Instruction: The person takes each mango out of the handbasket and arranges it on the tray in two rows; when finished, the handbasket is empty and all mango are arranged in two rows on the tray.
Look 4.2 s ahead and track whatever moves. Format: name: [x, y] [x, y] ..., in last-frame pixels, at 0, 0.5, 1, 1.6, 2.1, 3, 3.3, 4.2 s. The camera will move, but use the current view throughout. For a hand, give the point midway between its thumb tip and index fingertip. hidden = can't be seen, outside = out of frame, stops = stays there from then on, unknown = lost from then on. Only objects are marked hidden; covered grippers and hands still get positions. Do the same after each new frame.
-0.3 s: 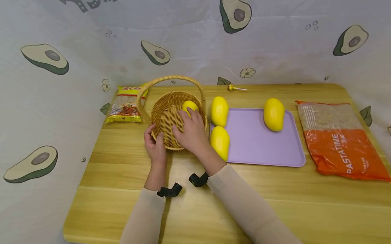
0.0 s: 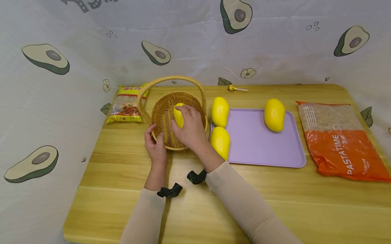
yellow mango: [181, 115] [170, 120] [171, 120] [172, 121] [172, 121] [171, 112] [173, 113] [213, 137]
right hand: [181, 114] [175, 108] [174, 109] [174, 111] [174, 112] [175, 106] [176, 106] [215, 138]

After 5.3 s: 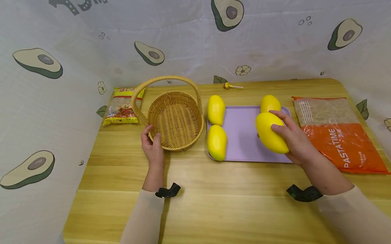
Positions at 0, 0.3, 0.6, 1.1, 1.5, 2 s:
yellow mango: [272, 132] [275, 136] [276, 142] stops
right hand: [277, 119] [280, 125] [282, 131] [287, 133] stops

